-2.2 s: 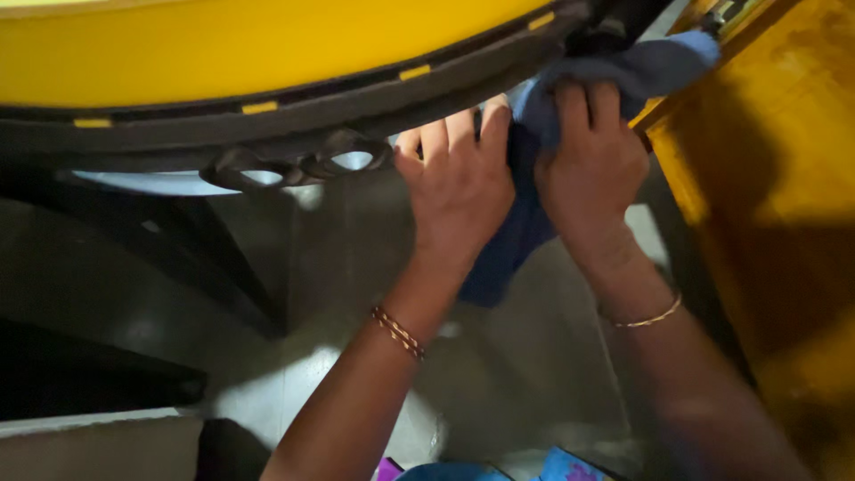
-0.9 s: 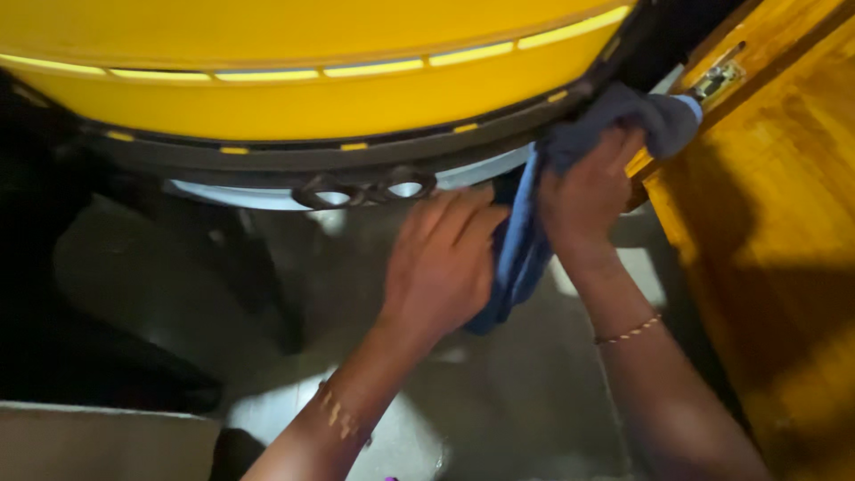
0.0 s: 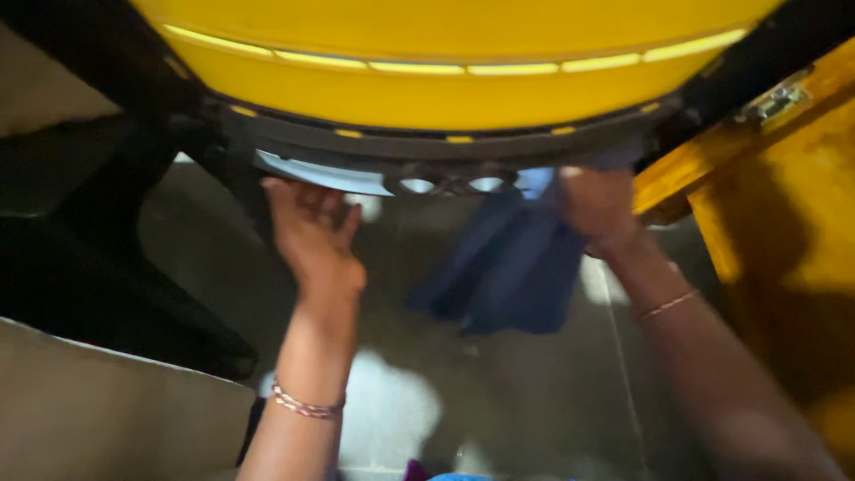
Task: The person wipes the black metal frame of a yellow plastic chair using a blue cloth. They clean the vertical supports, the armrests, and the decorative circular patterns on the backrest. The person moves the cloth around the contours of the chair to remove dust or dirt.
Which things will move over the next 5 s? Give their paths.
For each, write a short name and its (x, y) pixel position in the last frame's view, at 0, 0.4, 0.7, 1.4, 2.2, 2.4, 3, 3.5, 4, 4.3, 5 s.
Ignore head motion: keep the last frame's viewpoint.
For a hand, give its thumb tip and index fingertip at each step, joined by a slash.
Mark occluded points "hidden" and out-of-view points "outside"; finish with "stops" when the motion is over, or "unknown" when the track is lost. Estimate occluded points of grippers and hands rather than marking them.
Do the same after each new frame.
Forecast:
blue cloth: (514, 254) (573, 236) (428, 253) (331, 231) (350, 272) (352, 292) (344, 296) (337, 261) (333, 293) (326, 285) (311, 267)
yellow and black plastic chair: (448, 107) (491, 106) (471, 103) (432, 108) (357, 129) (350, 131) stops
left hand: (267, 191)/(305, 171) (325, 200)/(332, 192) (234, 169)/(208, 148) (183, 169)/(264, 153) (241, 177)/(344, 173) (238, 178)/(343, 175) (256, 179)/(349, 174) (253, 179)/(350, 177) (254, 175)/(345, 170) (247, 174)/(344, 170) (251, 181)/(344, 175)
right hand: (551, 188)/(558, 178) (558, 216)/(568, 198) (423, 243)/(421, 224) (331, 207)/(325, 184) (351, 252)/(339, 236) (356, 263)/(351, 239) (359, 266)/(344, 215) (353, 232)/(359, 219) (363, 247)/(362, 242) (318, 233)/(319, 219) (293, 212)/(307, 187)

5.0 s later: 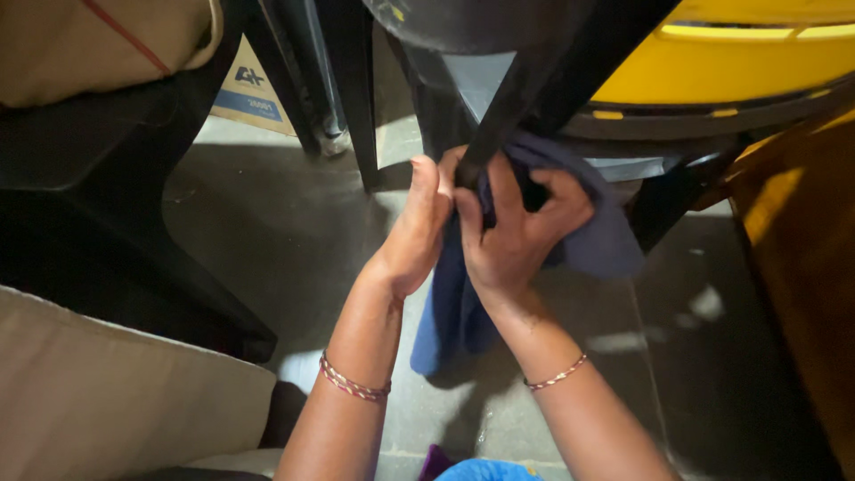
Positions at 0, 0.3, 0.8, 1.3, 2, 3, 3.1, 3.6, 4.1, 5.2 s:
blue cloth: (494, 254) (484, 270) (482, 279) (473, 297) (481, 291) (458, 290) (457, 265) (504, 241) outside (515, 152)
left hand: (412, 154)/(488, 146) (415, 151)/(488, 140) (416, 152)/(493, 146) (415, 155)/(485, 148) (420, 151)/(482, 142) (407, 144)/(476, 137) (409, 143)/(477, 137) (380, 141)/(479, 76) (379, 138)/(477, 74) (367, 126)/(483, 88)
right hand: (462, 189)/(495, 159) (518, 210)/(507, 178) (519, 202)/(512, 170) (511, 216)/(511, 178) (532, 214)/(512, 177) (483, 188)/(486, 146) (497, 194)/(495, 156) (512, 78)/(513, 58) outside (513, 177)/(509, 168)

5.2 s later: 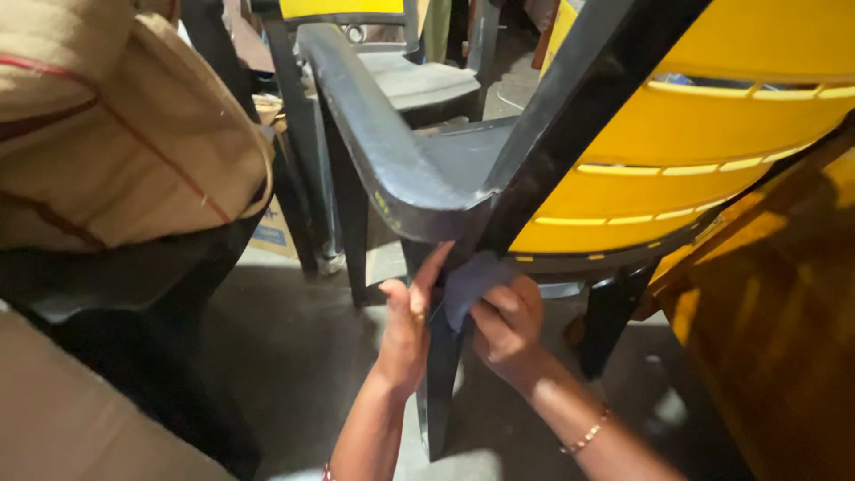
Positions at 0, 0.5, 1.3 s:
blue cloth: (478, 287) (511, 376) (758, 350)
left hand: (383, 280)/(455, 246) (506, 315)/(474, 286) (805, 278)/(793, 282)
right hand: (478, 304)/(475, 298) (496, 337)/(499, 325) (649, 408)/(837, 315)

